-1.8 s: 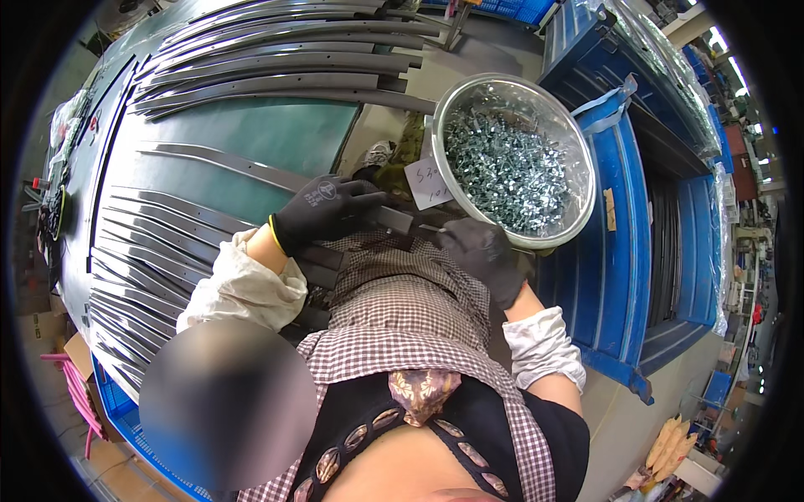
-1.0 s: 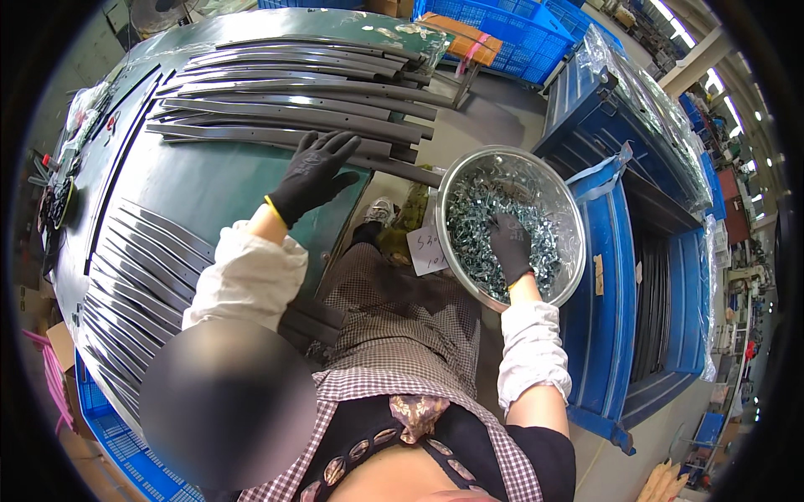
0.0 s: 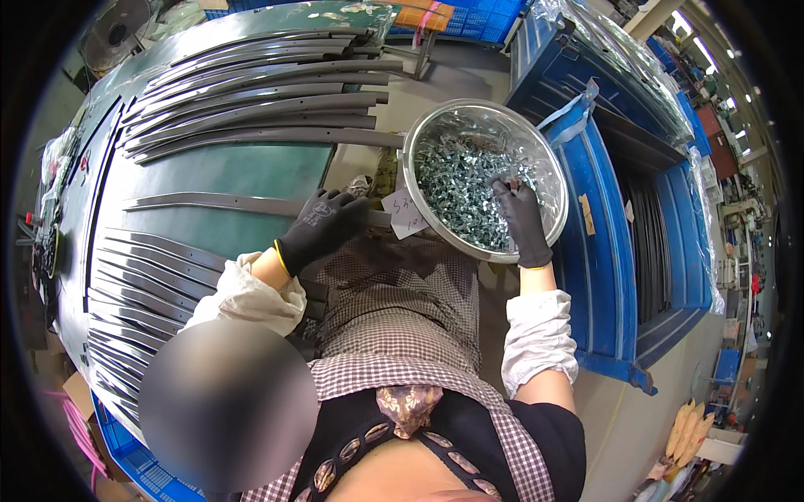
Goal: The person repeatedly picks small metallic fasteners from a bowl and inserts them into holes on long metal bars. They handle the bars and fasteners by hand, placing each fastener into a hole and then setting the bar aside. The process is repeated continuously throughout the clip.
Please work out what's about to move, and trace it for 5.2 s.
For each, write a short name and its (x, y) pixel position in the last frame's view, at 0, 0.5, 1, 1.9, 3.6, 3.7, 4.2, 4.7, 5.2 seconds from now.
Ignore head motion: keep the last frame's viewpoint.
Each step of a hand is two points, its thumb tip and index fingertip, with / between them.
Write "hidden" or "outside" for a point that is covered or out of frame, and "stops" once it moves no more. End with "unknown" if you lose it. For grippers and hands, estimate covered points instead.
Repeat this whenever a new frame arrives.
long dark metal bar: (255, 203) (258, 206) (258, 206) (256, 213) (243, 254) (221, 281) (211, 258) stops
long dark metal bar: (270, 136) (270, 136) (270, 136) (270, 136) (270, 136) (270, 136) (268, 132) (258, 200) (262, 220)
thin metal insertion tool: hidden hidden (410, 262) (402, 252) hidden hidden hidden (482, 237) (415, 267)
small silver fastener: (505, 183) (509, 175) (379, 272) (394, 254) hidden hidden hidden hidden hidden
small silver fastener: hidden hidden hidden hidden hidden hidden hidden (455, 236) (402, 286)
left hand: (361, 229)/(369, 200) (381, 242)/(393, 224) (371, 283)/(381, 265) (345, 250)/(355, 220) (342, 287)/(356, 256) (318, 320)/(331, 296) (342, 146)/(339, 126) (324, 225)/(324, 201) (375, 307)/(381, 277)
right hand: (494, 185)/(489, 185) (499, 177)/(498, 180) (398, 282)/(388, 262) (403, 259)/(402, 234) (478, 222)/(489, 206) (476, 230)/(482, 204) (490, 209)/(496, 204) (458, 237)/(457, 235) (397, 293)/(393, 284)

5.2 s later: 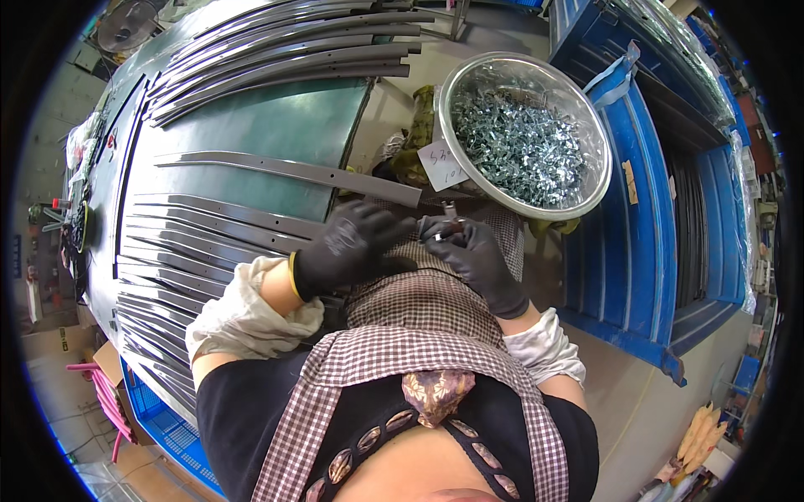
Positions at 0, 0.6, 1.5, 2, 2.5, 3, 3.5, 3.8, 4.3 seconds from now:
long dark metal bar: (286, 168) (286, 168) (282, 170) (284, 168) (284, 180) (232, 204) stops
long dark metal bar: (276, 78) (276, 78) (276, 78) (276, 78) (276, 78) (276, 78) (278, 102) (283, 132) (286, 160)
thin metal insertion tool: (450, 218) (434, 232) (431, 197) (429, 211) hidden hidden hidden hidden hidden
small silver fastener: (436, 237) (419, 235) hidden hidden hidden hidden hidden hidden hidden
left hand: (406, 259)/(413, 227) (394, 257)/(418, 237) (374, 210)/(383, 181) (373, 207)/(385, 178) (375, 219)/(395, 190) (322, 170)/(331, 138) (337, 110)/(338, 95) (344, 132)/(342, 115) (349, 172)/(351, 154)
right hand: (429, 245)/(426, 235) (422, 264)/(418, 234) (433, 206)/(436, 194) (436, 221)/(440, 217) (494, 187)/(501, 184) (502, 156)/(504, 147) (518, 149)/(524, 151) (523, 155)/(524, 152) (533, 158)/(536, 159)

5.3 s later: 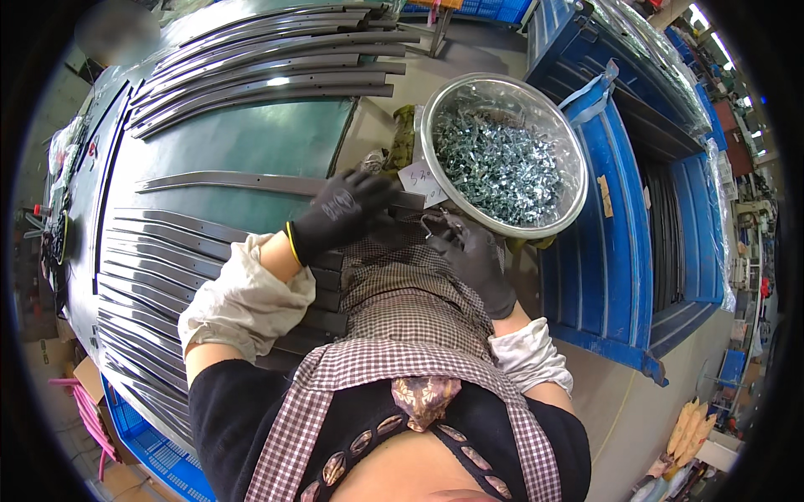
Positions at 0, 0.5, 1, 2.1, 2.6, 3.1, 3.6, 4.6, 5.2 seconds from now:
long dark metal bar: (276, 183) (272, 196) (272, 194) (243, 232) (233, 232) (224, 232) stops
long dark metal bar: (258, 97) (258, 97) (258, 97) (258, 97) (251, 102) (248, 129) (262, 162) (275, 173) (274, 175)
thin metal insertion tool: (450, 225) (429, 226) (423, 233) hidden hidden hidden (479, 226) (416, 247) (412, 218)
small silver fastener: hidden hidden hidden hidden hidden hidden (450, 222) (402, 243) (395, 218)
left hand: (389, 222)/(402, 189) (367, 232)/(374, 204) (362, 226)/(372, 197) (348, 258)/(364, 236) (319, 105)/(311, 62) (329, 139)/(322, 130) (324, 183)/(329, 166) (382, 271)/(403, 251) (364, 217)/(371, 191)
right hand: (429, 241)/(432, 217) (411, 235)/(409, 216) (436, 244)/(438, 241) (492, 201)/(497, 181) (483, 196)/(482, 186) (494, 171)/(506, 179) (461, 230)/(460, 229) (404, 281)/(397, 250) (407, 222)/(406, 200)

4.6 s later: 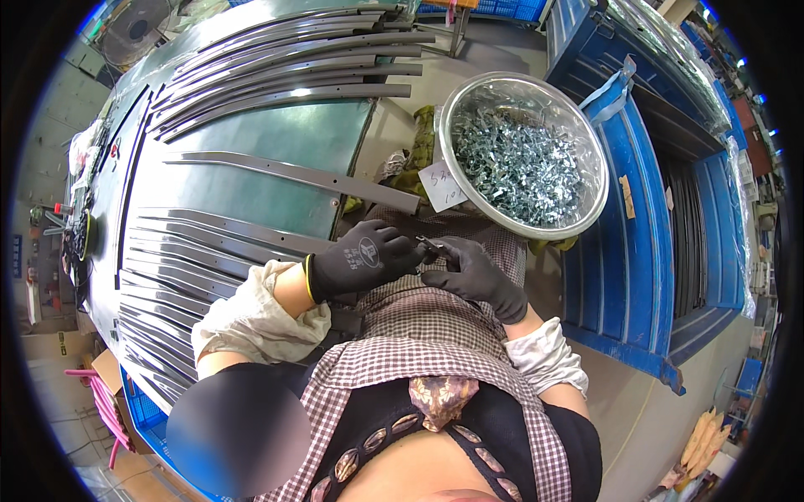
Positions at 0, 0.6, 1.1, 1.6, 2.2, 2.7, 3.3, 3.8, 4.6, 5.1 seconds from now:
long dark metal bar: (295, 173) (294, 176) (290, 180) (286, 182) (238, 250) hidden hidden hidden (250, 229) (250, 229)
long dark metal bar: (283, 95) (283, 95) (283, 95) (283, 95) (283, 95) (273, 99) (281, 124) (299, 168) (300, 175) (301, 176)
thin metal insertion tool: (435, 247) (432, 218) (438, 216) hidden hidden hidden hidden hidden (502, 238) (473, 251)
small silver fastener: (421, 243) (415, 218) hidden hidden hidden hidden hidden hidden hidden hidden
small silver fastener: hidden hidden hidden hidden hidden hidden hidden hidden (466, 245) (439, 264)
left hand: (400, 270)/(421, 251) (383, 217)/(391, 191) (383, 213)/(391, 184) (382, 214)/(391, 190) (353, 274)/(370, 244) (339, 110)/(327, 70) (344, 136)/(341, 127) (367, 185)/(373, 166) (359, 193)/(367, 173) (360, 213)/(367, 181)
right hand: (422, 281)/(416, 250) (427, 222)/(426, 200) (445, 226)/(447, 217) (430, 224)/(433, 219) (509, 199)/(511, 188) (514, 187)/(522, 187) (514, 197)/(518, 194) (535, 180)/(542, 185) (480, 239)/(478, 240) (457, 259)/(452, 257)

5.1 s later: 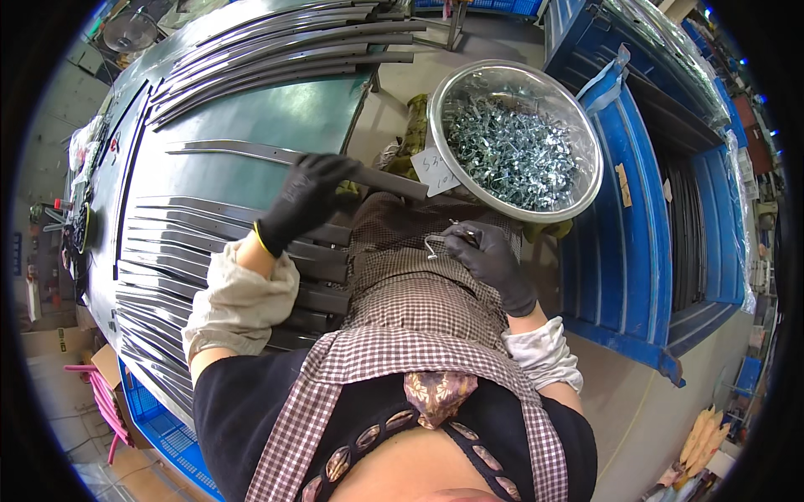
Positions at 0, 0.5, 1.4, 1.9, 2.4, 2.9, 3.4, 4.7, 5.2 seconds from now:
long dark metal bar: (294, 158) (302, 159) (294, 162) (294, 163) (274, 166) hidden hidden (244, 212) (244, 212)
long dark metal bar: hidden hidden hidden hidden hidden (266, 61) (272, 71) (290, 161) (292, 161)
thin metal insertion tool: (465, 233) (438, 229) (434, 198) (429, 209) hidden hidden hidden hidden hidden
small silver fastener: (431, 246) (422, 228) hidden hidden hidden hidden hidden hidden hidden
left hand: (352, 195)/(359, 164) (399, 239)/(421, 224) (381, 202)/(392, 180) (379, 201)/(393, 178) (373, 198)/(390, 171) (299, 246)/(326, 227) (339, 94)/(322, 55) (358, 181)/(367, 159) (392, 181)/(401, 149)
right hand: (449, 241)/(444, 239) (413, 251)/(414, 230) (431, 203)/(431, 192) (438, 218)/(438, 208) (484, 189)/(489, 171) (502, 182)/(507, 174) (505, 179)/(507, 177) (538, 159)/(537, 158) (537, 158)/(531, 167)

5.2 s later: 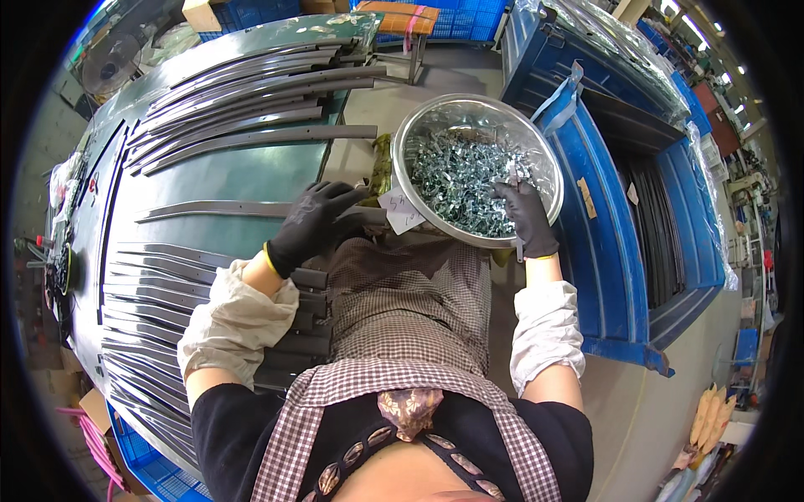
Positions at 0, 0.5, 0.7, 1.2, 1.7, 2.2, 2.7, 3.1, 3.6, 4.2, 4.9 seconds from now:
long dark metal bar: (266, 210) (270, 209) (270, 209) (270, 209) (271, 216) (267, 219) (265, 215) (262, 217) (243, 224) hidden hidden
thin metal insertion tool: hidden hidden hidden (430, 268) (419, 244) (406, 242) (404, 250) hidden hidden hidden hidden
small silver fastener: (500, 183) (473, 189) (465, 212) (409, 271) (397, 247) hidden hidden hidden hidden hidden hidden
left hand: (361, 224)/(367, 192) (453, 203)/(457, 191) (430, 227)/(441, 206) (380, 280)/(402, 263) (346, 246)/(351, 216) (347, 253)/(353, 228) (346, 248)/(354, 221) (347, 248)/(354, 222) (343, 250)/(354, 219) (285, 161)/(274, 132) (300, 136)/(288, 120)
right hand: (498, 186)/(493, 195) (478, 190)/(486, 191) (457, 208)/(462, 203) (411, 289)/(409, 270) (402, 257)/(406, 234) (395, 249)/(395, 238) (413, 259)/(416, 252) (402, 256)/(409, 253) (463, 211)/(469, 207) (481, 189)/(485, 187) (484, 203)/(490, 196)

